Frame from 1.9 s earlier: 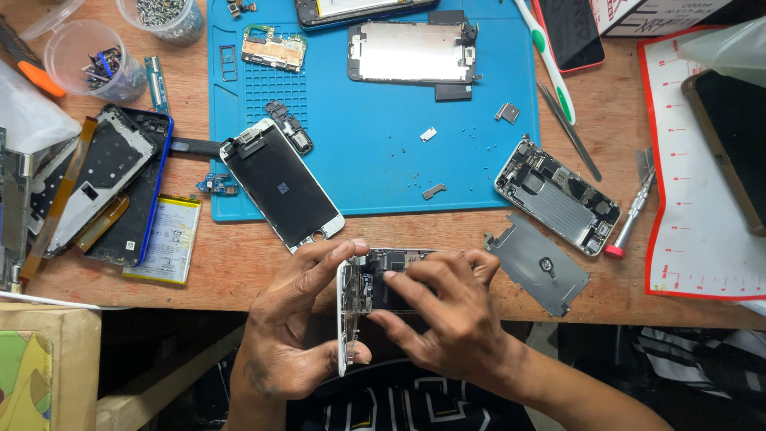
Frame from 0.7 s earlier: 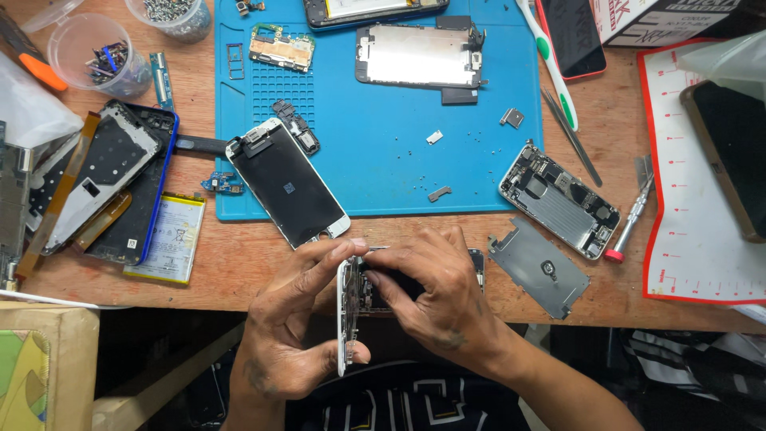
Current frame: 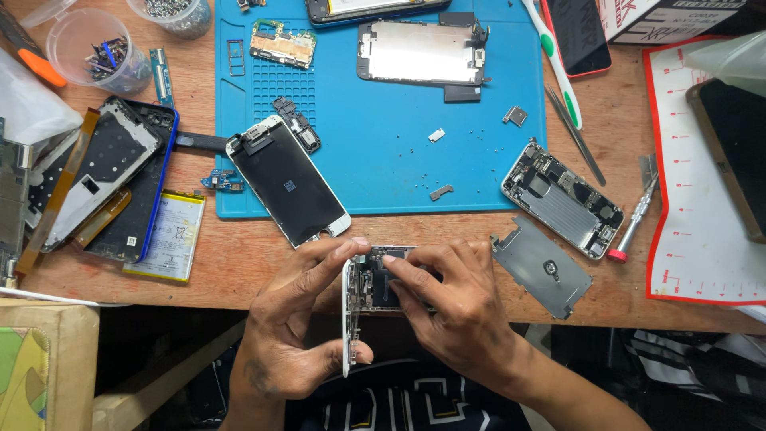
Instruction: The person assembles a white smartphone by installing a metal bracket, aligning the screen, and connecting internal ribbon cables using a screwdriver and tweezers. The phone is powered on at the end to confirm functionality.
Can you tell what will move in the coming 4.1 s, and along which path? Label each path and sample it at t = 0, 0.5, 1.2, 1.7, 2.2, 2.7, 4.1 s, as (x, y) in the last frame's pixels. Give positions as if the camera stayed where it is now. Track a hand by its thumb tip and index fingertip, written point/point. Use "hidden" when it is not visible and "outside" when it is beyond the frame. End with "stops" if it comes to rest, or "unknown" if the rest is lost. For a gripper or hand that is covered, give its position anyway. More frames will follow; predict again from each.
right hand: (393, 288)/(389, 261) (385, 306)/(378, 270) (382, 306)/(381, 269) (384, 305)/(382, 267) (383, 305)/(385, 265) (382, 305)/(386, 266) (382, 312)/(383, 270)

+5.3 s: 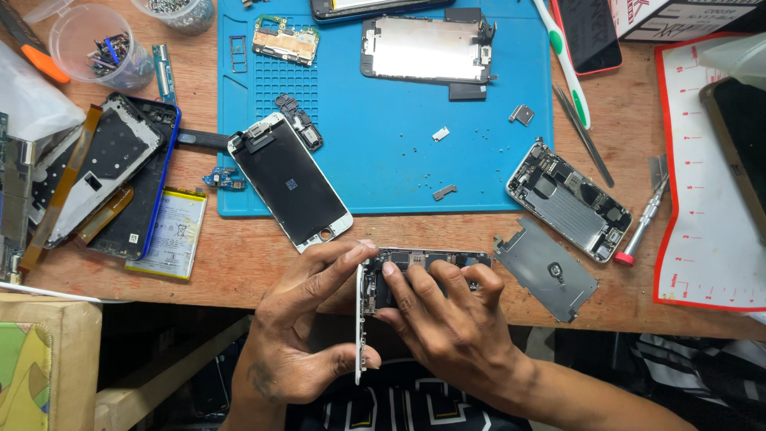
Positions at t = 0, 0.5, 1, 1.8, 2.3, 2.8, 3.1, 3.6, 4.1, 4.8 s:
white smartphone: (376, 293) (375, 294) (376, 294) (377, 293) (375, 295) (375, 295) (375, 299) (380, 300) (377, 301) (386, 308)
right hand: (384, 313)/(396, 268) (390, 312)/(395, 259) (389, 319)/(392, 261) (400, 309)/(388, 266) (401, 319)/(387, 274) (396, 316)/(383, 269) (396, 313)/(388, 272) (399, 314)/(388, 268) (393, 318)/(385, 272) (410, 288)/(384, 259)

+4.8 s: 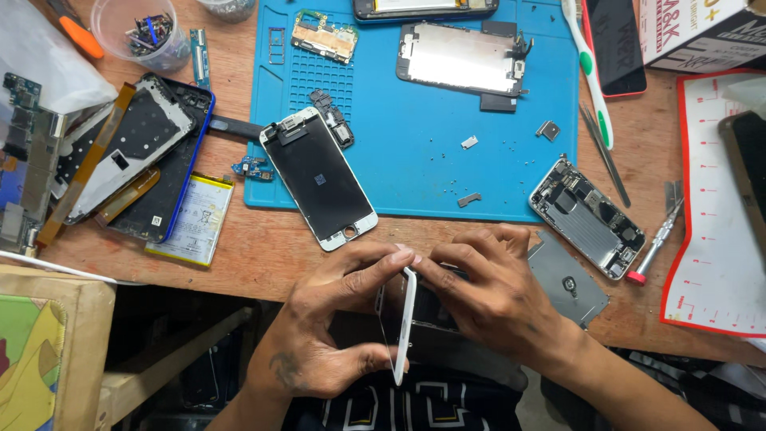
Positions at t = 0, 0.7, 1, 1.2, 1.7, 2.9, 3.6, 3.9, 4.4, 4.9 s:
white smartphone: (412, 306) (412, 304) (414, 304) (412, 303) (410, 306) (407, 312) (480, 316) (473, 310) (453, 294) (449, 300)
left hand: (408, 370)/(409, 253) (405, 366)/(408, 250) (411, 372)/(410, 249) (410, 371)/(408, 249) (407, 368)/(407, 251) (412, 368)/(413, 250) (474, 365)/(492, 255) (461, 352)/(485, 261) (409, 329)/(426, 243) (395, 329)/(411, 262)
right hand: (430, 289)/(410, 258) (432, 281)/(411, 256) (432, 276)/(413, 250) (432, 280)/(415, 256) (429, 295)/(416, 259) (424, 308)/(421, 275) (480, 353)/(510, 268) (484, 348)/(525, 266) (485, 340)/(525, 258) (487, 337)/(523, 257)

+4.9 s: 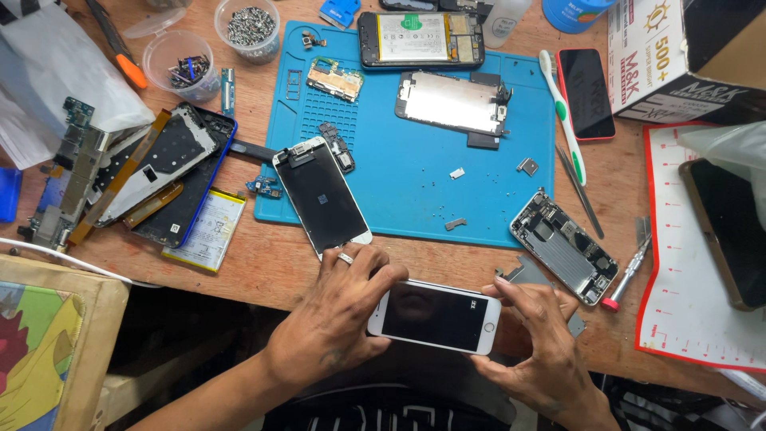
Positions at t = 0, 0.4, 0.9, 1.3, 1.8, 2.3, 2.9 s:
left hand: (383, 342)/(401, 278) (379, 348)/(398, 280) (379, 349)/(395, 280) (383, 344)/(395, 276) (387, 345)/(397, 276) (391, 344)/(401, 269) (401, 340)/(387, 267)

